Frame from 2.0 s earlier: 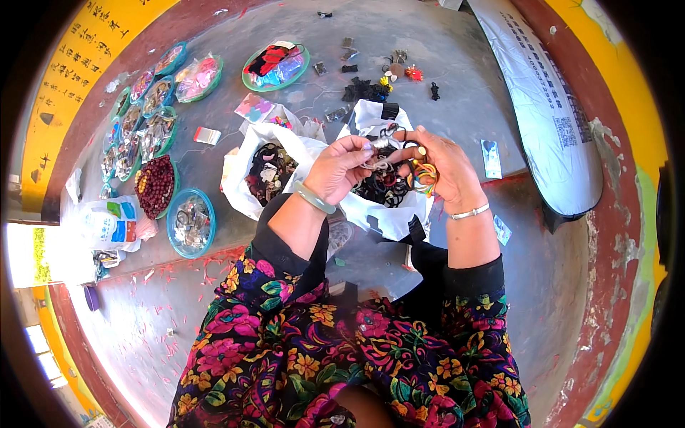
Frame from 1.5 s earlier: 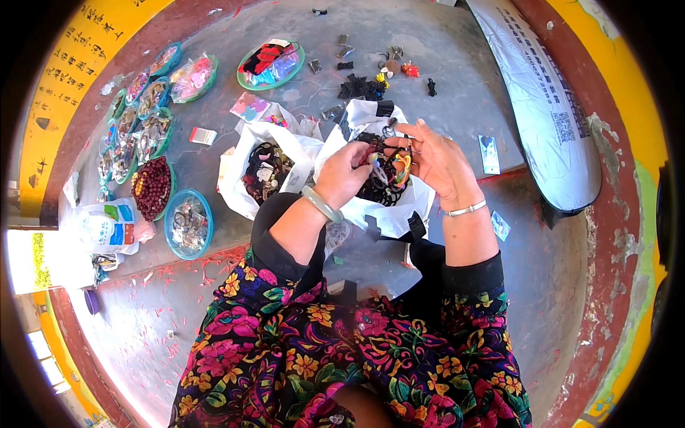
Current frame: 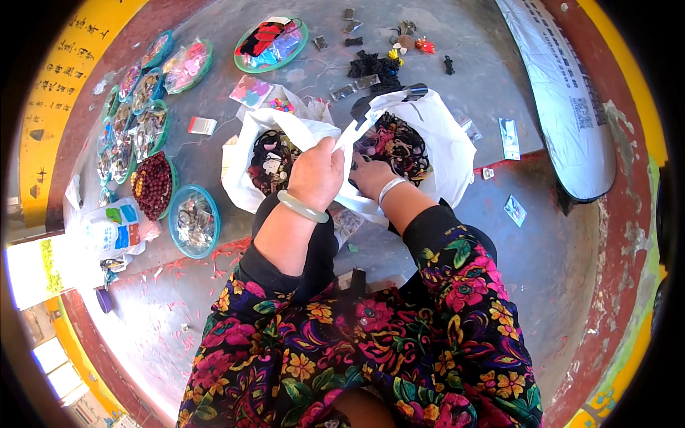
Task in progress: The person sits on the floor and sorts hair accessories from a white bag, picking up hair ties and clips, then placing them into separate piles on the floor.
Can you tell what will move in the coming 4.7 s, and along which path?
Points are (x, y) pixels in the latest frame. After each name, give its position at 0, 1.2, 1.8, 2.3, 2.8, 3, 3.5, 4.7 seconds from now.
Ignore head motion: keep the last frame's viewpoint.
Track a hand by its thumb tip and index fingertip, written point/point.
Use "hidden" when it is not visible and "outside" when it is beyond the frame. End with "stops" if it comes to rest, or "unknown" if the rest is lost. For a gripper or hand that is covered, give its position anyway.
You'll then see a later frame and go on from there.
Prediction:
right hand: (360, 182)/(349, 174) (440, 161)/(431, 158) (412, 147)/(412, 140) (376, 146)/(374, 140) (425, 163)/(419, 165) (393, 146)/(388, 142) (380, 150)/(380, 138) (418, 155)/(408, 149)

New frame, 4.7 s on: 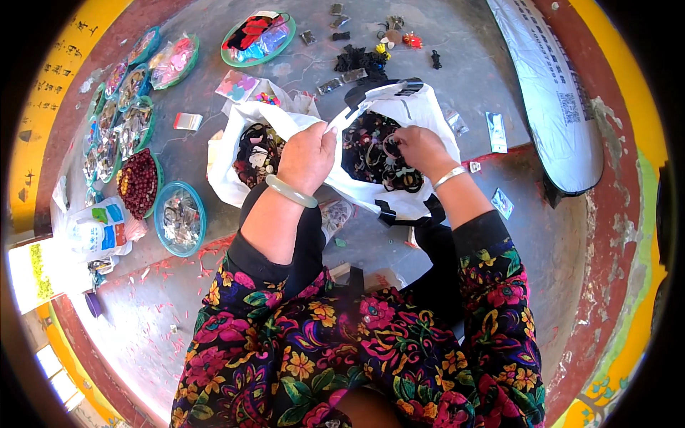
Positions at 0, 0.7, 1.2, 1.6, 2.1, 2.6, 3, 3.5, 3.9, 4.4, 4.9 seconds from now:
white bag with black handles: (390, 150) (385, 148) (389, 151) (395, 150) (388, 145) (388, 158) (403, 167) stops
bundle of black hair ties: hidden hidden hidden hidden hidden (411, 136) (404, 141) (389, 39) hidden hidden hidden
left hand: (334, 130)/(325, 138) (333, 132)/(324, 140) (333, 133)/(323, 142) (331, 139)/(323, 147) (333, 137)/(325, 142) (342, 127)/(332, 113) (400, 145)/(400, 125) (383, 38)/(371, 43) (393, 163)/(392, 126) (388, 134)/(397, 135) (375, 131)/(379, 130)
right hand: (405, 147)/(395, 141) (416, 158)/(407, 151) (432, 144)/(425, 133) (377, 151)/(374, 149) (364, 163)/(362, 155) (410, 153)/(407, 146) (413, 156)/(411, 140) (417, 151)/(412, 144) (425, 143)/(417, 142) (425, 135)/(417, 134) (432, 143)/(424, 141)

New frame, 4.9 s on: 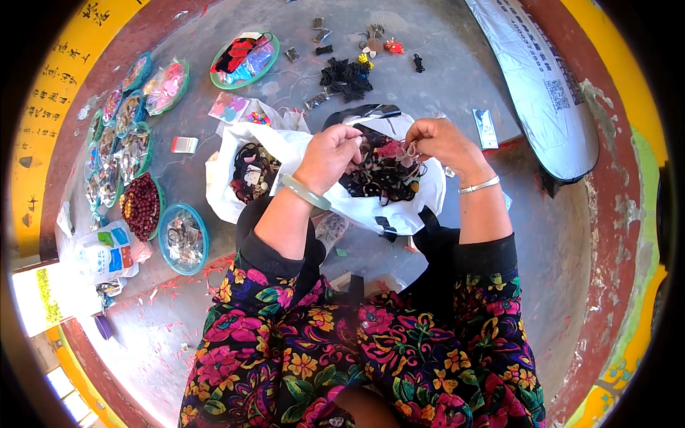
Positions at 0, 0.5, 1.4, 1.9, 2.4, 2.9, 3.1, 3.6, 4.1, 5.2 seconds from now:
white bag with black handles: (383, 173) (383, 173) (383, 173) (380, 164) (375, 156) (357, 150) (354, 146) (352, 137) (352, 135) (362, 158)
tangle of pink and beaded hair ties: (397, 152) (400, 151) (371, 154) hidden hidden hidden hidden hidden hidden hidden
left hand: (358, 141)/(363, 139) (356, 143)/(364, 139) (361, 226)/(371, 211) (364, 243)/(361, 244) (336, 242)/(335, 244) (321, 238)/(328, 235) (323, 237)/(326, 234) (329, 237)/(330, 234) (328, 231)/(329, 230) (333, 211)/(340, 211)
right hand: (416, 147)/(408, 146) (425, 148)/(413, 144) (389, 157)/(379, 154) (399, 169)/(388, 167) (373, 199)/(369, 201) (380, 146)/(372, 128) (364, 144)/(364, 141) (341, 188)/(337, 179) (342, 185)/(339, 177) (402, 142)/(398, 126)

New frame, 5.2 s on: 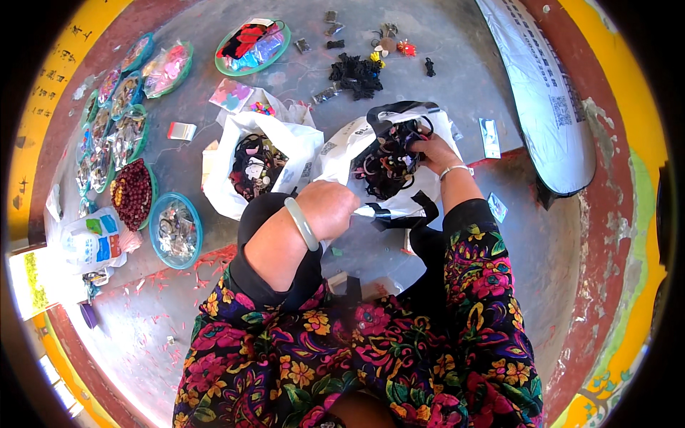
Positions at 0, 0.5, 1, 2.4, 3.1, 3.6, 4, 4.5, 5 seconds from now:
left hand: (341, 213)/(347, 213) (348, 215)/(352, 214) (356, 226)/(357, 225) (354, 151)/(361, 147) (385, 137)/(388, 128) (327, 171)/(326, 168) (365, 173)/(385, 153) (332, 194)/(329, 189) (361, 102)/(358, 85)
right hand: (410, 146)/(407, 129) (441, 152)/(437, 134) (444, 170)/(451, 181) (441, 154)/(448, 160) (440, 145)/(439, 148) (434, 146)/(438, 149) (431, 147)/(436, 149) (433, 143)/(440, 147) (436, 142)/(441, 146)

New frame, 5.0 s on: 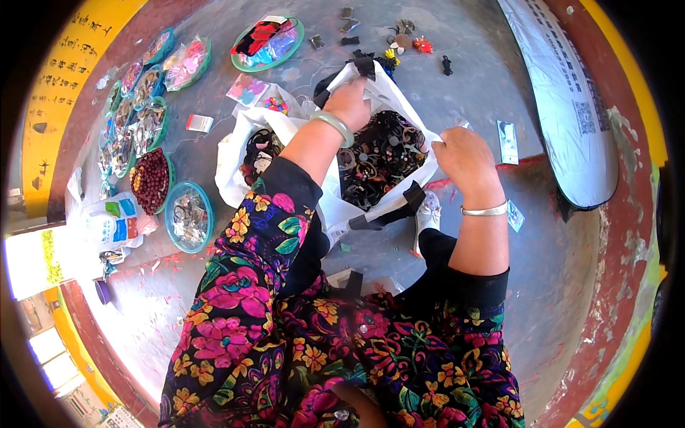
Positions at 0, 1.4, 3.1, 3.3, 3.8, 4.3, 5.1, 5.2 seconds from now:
white bag with black handles: (379, 157) (383, 149) (379, 159) (378, 160) (379, 162) (377, 153) (377, 141) (376, 140)
left hand: (367, 100)/(366, 82) (382, 169)/(384, 162) (343, 178)/(343, 178) (358, 150)/(369, 149) (339, 163)/(341, 159) (407, 179)/(413, 174) (405, 176)/(413, 167) (402, 178)/(407, 170)
right hand: (440, 143)/(447, 147) (441, 146)/(449, 150) (441, 150)/(449, 155) stops

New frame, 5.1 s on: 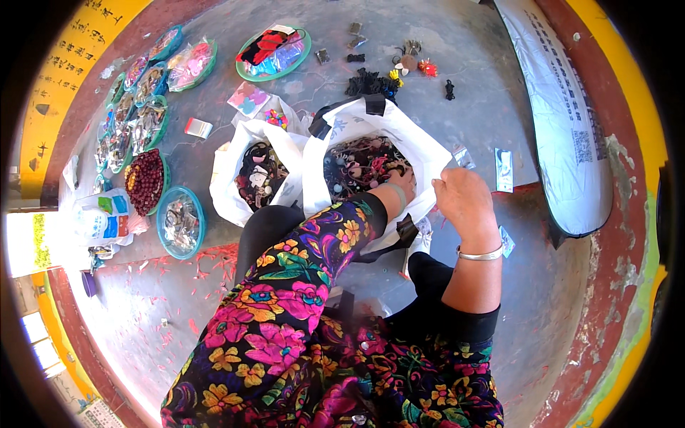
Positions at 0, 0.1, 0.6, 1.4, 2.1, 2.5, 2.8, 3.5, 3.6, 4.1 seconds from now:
white bag with black handles: (375, 166) (374, 165) (374, 177) (367, 181) (365, 182) (366, 182) (365, 184) (369, 184) (370, 183) (366, 179)
left hand: (400, 199)/(408, 190) (396, 201)/(402, 193) (386, 153)/(377, 141) (332, 170)/(326, 171) (328, 168)/(344, 155) (331, 174)/(354, 163) (333, 166)/(346, 158) (347, 195)/(352, 189) (350, 200)/(354, 192) (370, 230)/(392, 223)

